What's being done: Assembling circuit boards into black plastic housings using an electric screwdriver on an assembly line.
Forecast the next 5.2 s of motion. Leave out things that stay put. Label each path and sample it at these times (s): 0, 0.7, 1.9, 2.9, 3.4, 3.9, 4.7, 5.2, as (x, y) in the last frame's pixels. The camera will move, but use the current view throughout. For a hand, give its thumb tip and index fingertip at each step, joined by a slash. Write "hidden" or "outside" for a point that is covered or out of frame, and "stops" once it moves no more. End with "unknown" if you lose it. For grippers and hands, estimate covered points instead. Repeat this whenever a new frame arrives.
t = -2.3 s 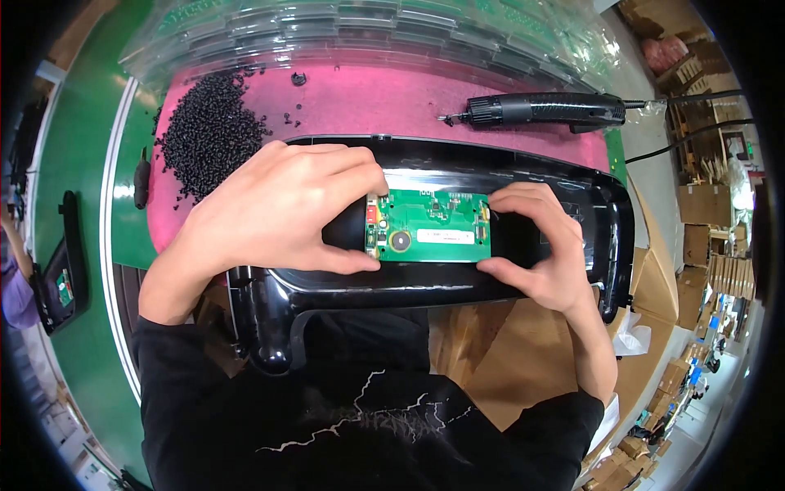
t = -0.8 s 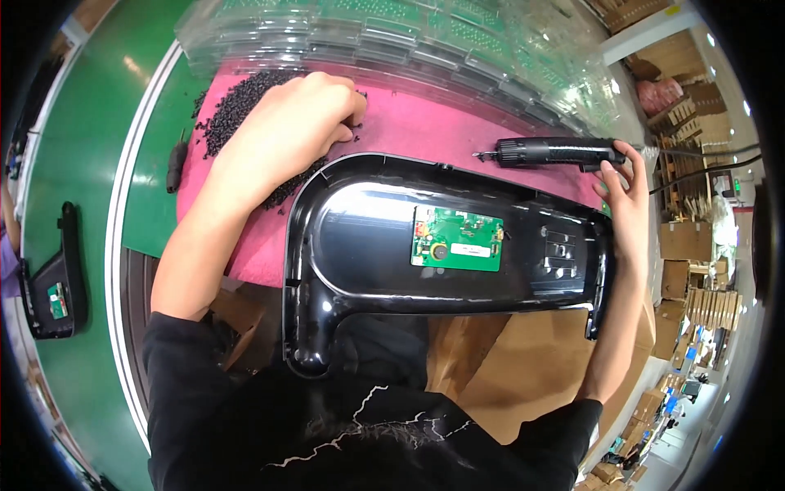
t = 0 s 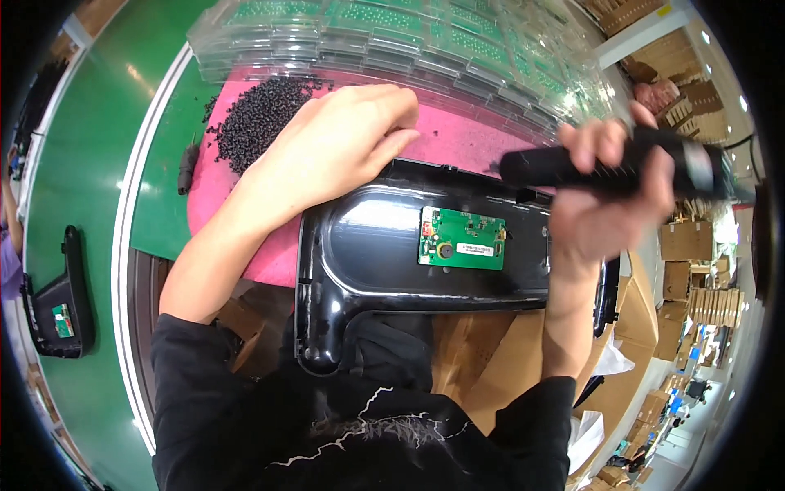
black electric screwdriver: (613, 168) (605, 250) (586, 279) (591, 229) (560, 171) (594, 274) (585, 267) (566, 246)
left hand: (406, 133)/(397, 120) (432, 237)/(443, 221) (438, 232)/(446, 220) (425, 247)/(429, 233) (400, 232)/(405, 219) (443, 239)/(444, 223) (447, 239)/(450, 227) (434, 230)/(438, 213)
right hand: (671, 163)/(629, 97) (693, 319)/(654, 221) (664, 390)/(672, 286) (665, 248)/(617, 185) (636, 188)/(570, 143) (708, 371)/(710, 290) (695, 376)/(693, 292) (677, 374)/(666, 264)

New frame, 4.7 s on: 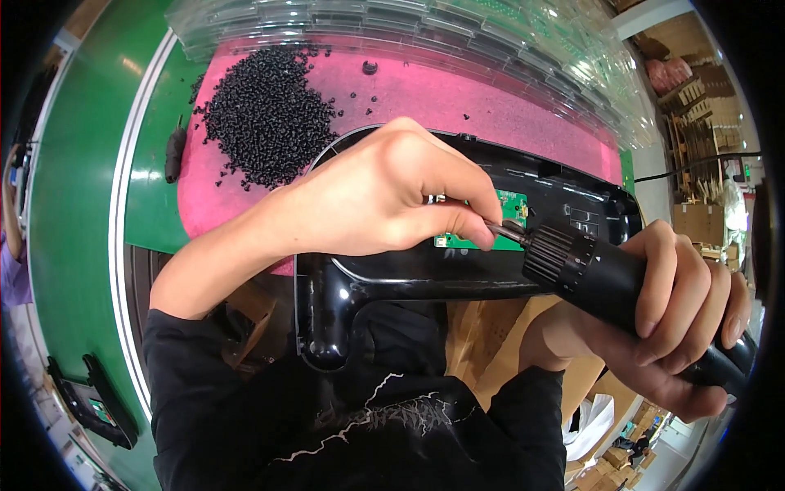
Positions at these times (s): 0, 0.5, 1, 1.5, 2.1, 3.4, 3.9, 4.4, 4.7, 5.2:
black electric screwdriver: (632, 295) (620, 275) (623, 282) (610, 222) (609, 165) (641, 258) (607, 266) (606, 274) (604, 266) (611, 274)
left hand: (476, 233)/(480, 219) (460, 218)/(465, 200) (462, 230)/(466, 210) (455, 184)/(446, 170) (452, 184)/(446, 166) (476, 205)/(483, 193) (466, 167)/(444, 165) (467, 188)/(471, 174) (461, 195)/(465, 184) (454, 223)/(459, 204)
right hand: (704, 414)/(721, 331) (690, 413)/(707, 305) (685, 417)/(704, 302) (688, 290)/(623, 173) (631, 181)/(549, 118) (734, 320)/(732, 261) (640, 313)/(633, 226) (597, 340)/(608, 255) (569, 357)/(579, 244) (625, 374)/(627, 261)

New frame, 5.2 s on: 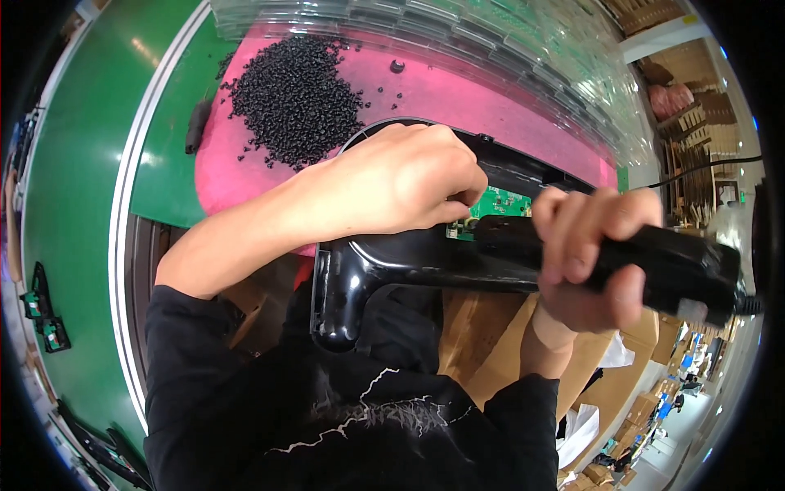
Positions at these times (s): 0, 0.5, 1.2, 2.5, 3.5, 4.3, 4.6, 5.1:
black plastic housing: (448, 249) (448, 249) (448, 249) (491, 239) (58, 173) hidden hidden hidden
green circuit board: (493, 206) (493, 206) (493, 206) (496, 231) (53, 190) hidden hidden hidden
black electric screwdriver: (607, 255) (641, 285) (628, 262) (599, 153) stops
black plastic housing: hidden hidden hidden hidden hidden (571, 384) (569, 380) (650, 391)
left hand: (462, 211)/(467, 193) (479, 246)/(513, 200) (463, 147)/(480, 121) (449, 168)/(446, 146) (45, 216)/(53, 188) (381, 229)/(411, 223) (431, 282)/(441, 282) (448, 295)/(458, 289)
right hand: (633, 317)/(622, 225) (708, 341)/(707, 280) (655, 272)/(650, 222) (449, 344)/(440, 343) (417, 228)/(419, 205) (592, 364)/(595, 368) (549, 346)/(542, 354) (632, 383)/(637, 384)

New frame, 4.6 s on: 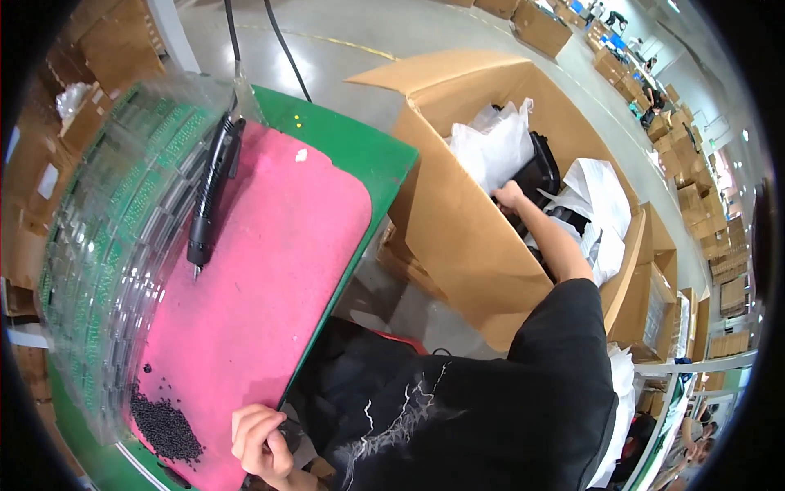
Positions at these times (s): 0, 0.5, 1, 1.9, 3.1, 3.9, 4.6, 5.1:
black plastic housing: (534, 178) (570, 108) (306, 295) (205, 376) stops
green circuit board: hidden hidden hidden hidden (222, 358) (219, 352) (215, 357) (201, 336)
left hand: (273, 425)/(275, 417) (285, 418)/(283, 409) (220, 391)/(164, 356) (187, 353)/(171, 347) (217, 400)/(176, 369) (218, 397)/(181, 369) (212, 404)/(174, 374) (133, 383)/(124, 378)
right hand: (487, 191)/(495, 199) (552, 125)/(557, 116) (417, 245)/(422, 233) (65, 294)/(59, 270) (252, 357)/(199, 327) (244, 336)/(206, 320) (240, 339)/(198, 322) (214, 207)/(193, 173)

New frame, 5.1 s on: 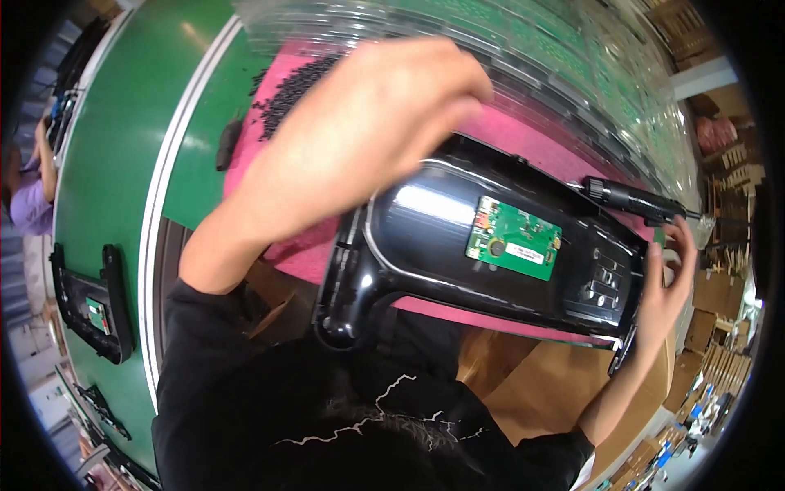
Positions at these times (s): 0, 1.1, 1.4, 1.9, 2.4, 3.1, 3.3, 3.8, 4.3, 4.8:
black electric screwdriver: (632, 200) (656, 193) (675, 232) (681, 133) (669, 96) (666, 130) (659, 110) (676, 138) (637, 113) (578, 45)
left hand: (469, 111)/(473, 87) (510, 173)/(527, 162) (494, 187)/(505, 176) (498, 201)/(510, 180) (484, 167)/(497, 155) (480, 211)/(483, 198) (474, 201)/(480, 192) (477, 190)/(499, 183) (489, 198)/(502, 182) (480, 179)/(480, 168)
right hand: (654, 244)/(676, 216) (740, 255)/(724, 165) unknown

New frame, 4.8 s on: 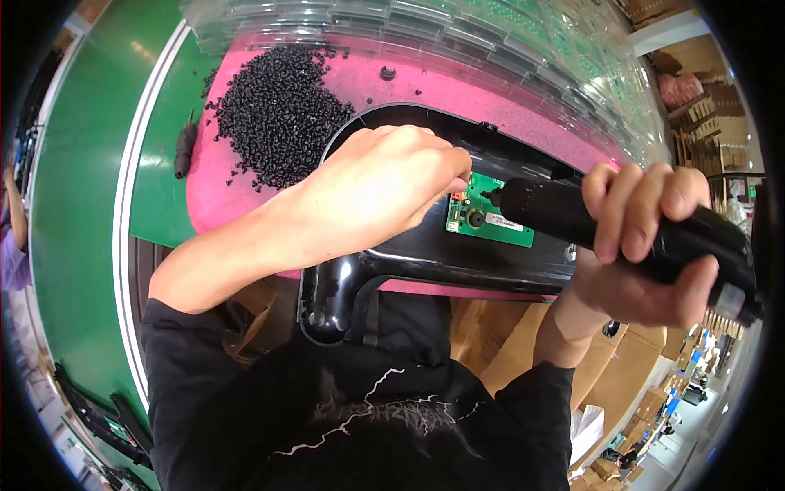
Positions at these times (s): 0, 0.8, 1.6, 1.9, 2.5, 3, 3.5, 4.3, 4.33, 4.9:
black electric screwdriver: (626, 236) (610, 168) (638, 264) (636, 271) (614, 259) (597, 256) (607, 253) (630, 305) (631, 307) (651, 277)
left hand: (453, 188)/(451, 176) (450, 195)/(444, 180) (469, 208)/(484, 192) (467, 203)/(483, 192) (477, 185)/(459, 174) (466, 192)/(467, 178) (455, 204)/(462, 187) (467, 226)/(477, 212) (464, 236)/(480, 214) (473, 160)/(469, 122)
right hand: (713, 292)/(676, 199) (653, 183)/(581, 125) (735, 341)/(730, 271) (727, 358)/(727, 277) (692, 303)/(646, 214) (660, 344)/(624, 217) (641, 360)/(603, 223) (693, 407)/(703, 326) (691, 409)/(702, 329) (696, 325)/(678, 247)

